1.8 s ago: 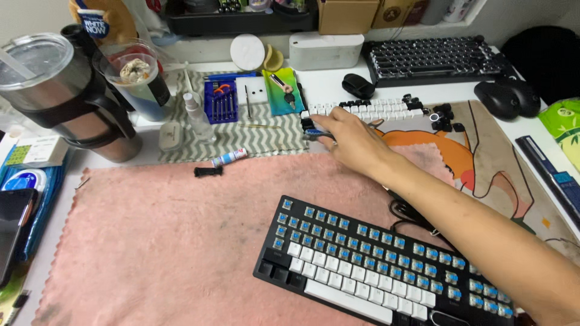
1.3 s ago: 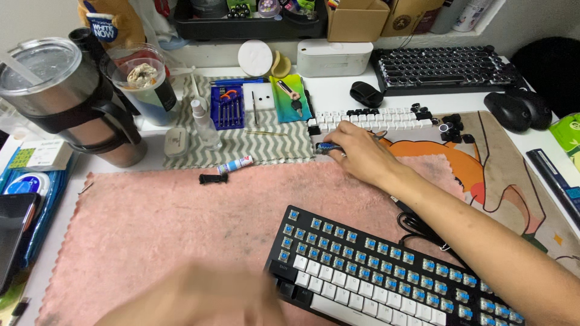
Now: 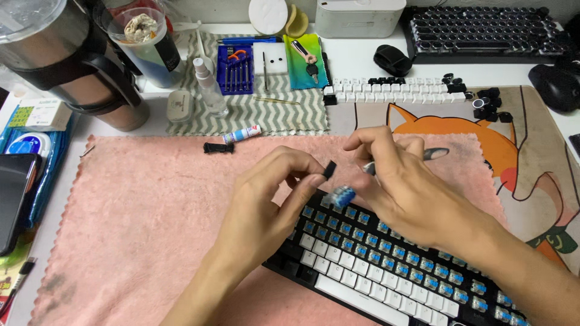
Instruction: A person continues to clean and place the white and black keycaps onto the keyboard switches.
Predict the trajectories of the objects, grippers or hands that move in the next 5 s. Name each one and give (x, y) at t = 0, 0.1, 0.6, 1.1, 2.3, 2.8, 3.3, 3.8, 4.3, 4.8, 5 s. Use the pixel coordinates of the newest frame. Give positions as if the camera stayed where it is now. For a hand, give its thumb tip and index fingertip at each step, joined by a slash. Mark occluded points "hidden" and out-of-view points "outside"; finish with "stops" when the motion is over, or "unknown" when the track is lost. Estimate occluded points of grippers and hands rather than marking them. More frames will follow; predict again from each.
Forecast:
blue and grey toothbrush: (385, 167) (390, 162) (393, 157) (401, 148) (359, 167) (350, 202) (354, 202) (315, 198) (285, 188) (353, 97) (352, 107)
black keycap: (329, 169) (335, 172) (334, 177) (318, 178) (337, 203) (301, 185) (298, 199) (286, 228) (288, 235) stops
left hand: (320, 178)/(318, 178) (325, 181)/(323, 182) (323, 184)/(327, 180) (318, 183)/(320, 178) (322, 203)/(334, 210) (293, 178)/(301, 174) (286, 197)/(293, 192) (262, 178)/(268, 175) (250, 184)/(263, 177) (293, 244)/(293, 207) (293, 246)/(292, 200)
right hand: (355, 181)/(348, 152) (359, 165)/(356, 149) (367, 149)/(375, 169) (358, 148)/(375, 157) (373, 179)/(346, 181) (371, 302)/(294, 173) (297, 217)/(282, 188) (293, 258)/(279, 230) (301, 249)/(282, 229) (331, 109)/(347, 110) (336, 118)/(345, 113)

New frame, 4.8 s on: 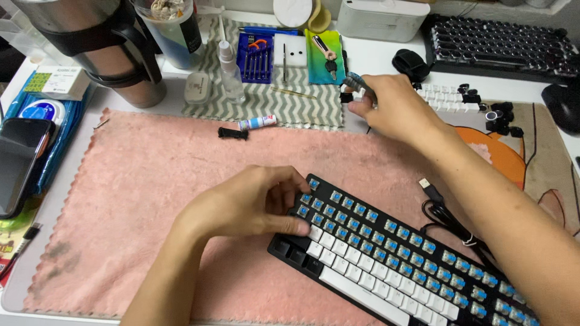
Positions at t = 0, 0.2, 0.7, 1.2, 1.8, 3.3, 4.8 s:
blue and grey toothbrush: (373, 96) (370, 106) (378, 109) (436, 158) (439, 155) (411, 150) (416, 138)
black keycap: (346, 97) (346, 97) (354, 111) (379, 144) (384, 141) (353, 145) (335, 141)
left hand: (304, 233)/(305, 197) (303, 235)/(304, 191) (302, 220)/(313, 179) (332, 161)/(332, 166) (382, 148)/(380, 145) (348, 148)/(348, 149) (332, 133)/(326, 118)
right hand: (350, 106)/(366, 108) (352, 115)/(361, 111) (357, 114)/(373, 120) (379, 157)/(381, 140) (386, 155)/(385, 137) (401, 149)/(393, 148) (404, 142)/(393, 134)

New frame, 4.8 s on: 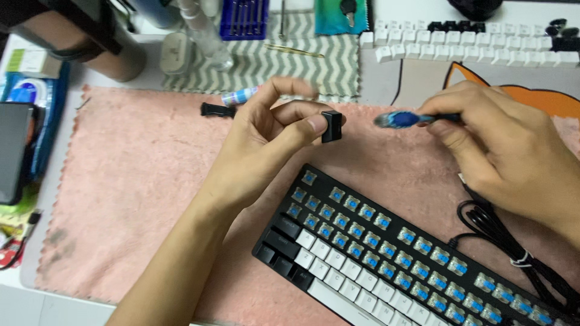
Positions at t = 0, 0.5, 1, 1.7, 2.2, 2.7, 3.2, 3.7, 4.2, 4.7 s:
blue and grey toothbrush: (458, 118) (472, 100) (479, 97) (496, 81) (502, 75) (506, 74) (504, 77) (461, 65) (417, 51) (413, 61)
black keycap: (331, 126) (296, 213) (298, 215) (300, 215) (295, 214) stops
white keycap: (383, 54) (383, 54) (383, 54) (383, 54) (383, 54) (383, 54) (383, 54) (383, 54) (383, 55) (380, 68)
left hand: (320, 120)/(316, 95) (285, 219)/(288, 212) (286, 225)/(302, 216) (286, 241)/(299, 220) (298, 304)/(295, 241) (294, 293)/(291, 237) (249, 289)/(283, 255) (268, 261)/(293, 254) (285, 263)/(286, 235) (322, 162)/(333, 151)
right hand: (438, 124)/(422, 111) (453, 103)/(441, 88) (462, 98)/(448, 89) (481, 75)/(468, 67) (488, 78)/(475, 67) (488, 74)/(474, 66) (495, 80)/(478, 66) (424, 78)/(429, 58) (384, 64)/(392, 53) (381, 78)/(382, 63)

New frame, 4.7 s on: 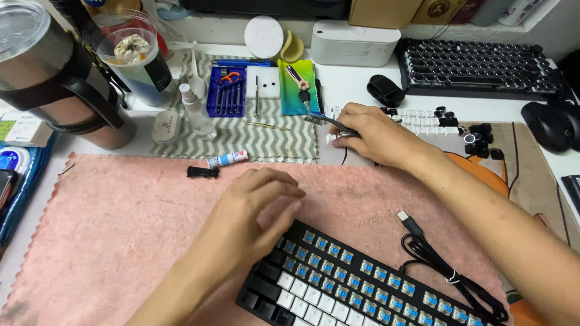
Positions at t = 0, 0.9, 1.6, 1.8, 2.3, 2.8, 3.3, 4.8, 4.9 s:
blue and grey toothbrush: (353, 134) (360, 162) (398, 183) (404, 173) (399, 178) (391, 182) (389, 185) (415, 164) (414, 165)
white keycap: (332, 139) (307, 157) (337, 192) (337, 193) (341, 195) (347, 212) (344, 208) (278, 237) (278, 237)
left hand: (299, 206)/(306, 198) (302, 167)/(304, 167) (326, 196)/(326, 195) (329, 198)/(328, 197) (332, 199)/(339, 200) (340, 212)/(354, 220) (339, 209)/(347, 210) (279, 247)/(283, 245) (280, 243)/(284, 242)
right hand: (333, 145)/(333, 135) (339, 172)/(337, 160) (377, 196)/(366, 176) (384, 179)/(369, 167) (381, 184)/(364, 168) (385, 183)/(361, 179) (378, 189)/(357, 180) (393, 165)/(387, 158) (392, 165)/(386, 159)

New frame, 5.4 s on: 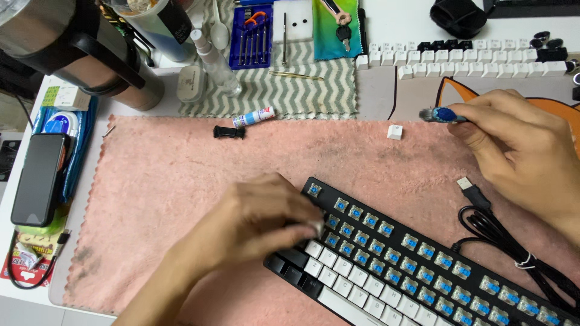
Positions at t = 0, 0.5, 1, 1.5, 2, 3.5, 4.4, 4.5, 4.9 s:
blue and grey toothbrush: (489, 120) (486, 120) (498, 120) (480, 133) (467, 140) (465, 126) (479, 128) stops
white keycap: (394, 132) (394, 132) (395, 130) (381, 152) (384, 152) (389, 163) (339, 237) (337, 241) (334, 244)
left hand: (315, 238)/(323, 227) (321, 245)/(312, 247) (390, 152)/(397, 118) (380, 158)/(393, 141) (382, 155)/(389, 117) (382, 161)/(404, 137) (340, 239)/(346, 230) (336, 246)/(343, 235) (322, 254)/(332, 246)
right hand: (456, 123)/(447, 112) (457, 121)/(447, 106) (468, 120)/(460, 102) (445, 141)/(442, 141) (441, 150)/(430, 145) (443, 131)/(435, 134) (447, 126)/(447, 121) (447, 127)/(451, 123) (451, 126)/(455, 124)

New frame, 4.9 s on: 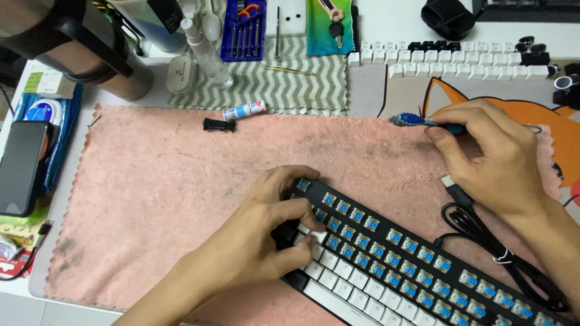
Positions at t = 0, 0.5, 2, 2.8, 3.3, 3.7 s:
blue and grey toothbrush: (463, 129) (488, 120) (474, 125) (439, 138) (441, 140) (451, 134)
white keycap: (395, 72) (395, 72) (371, 146) (362, 154) (376, 149) (375, 162)
left hand: (306, 246)/(316, 238) (316, 239)/(325, 232) (373, 157)/(374, 134) (356, 166)/(357, 126) (367, 171)/(375, 134) (365, 177)/(383, 152)
right hand: (433, 126)/(437, 123) (457, 114)/(460, 107) (443, 121)/(443, 118) (411, 152)/(406, 141) (416, 146)/(414, 142) (425, 135)/(425, 128)

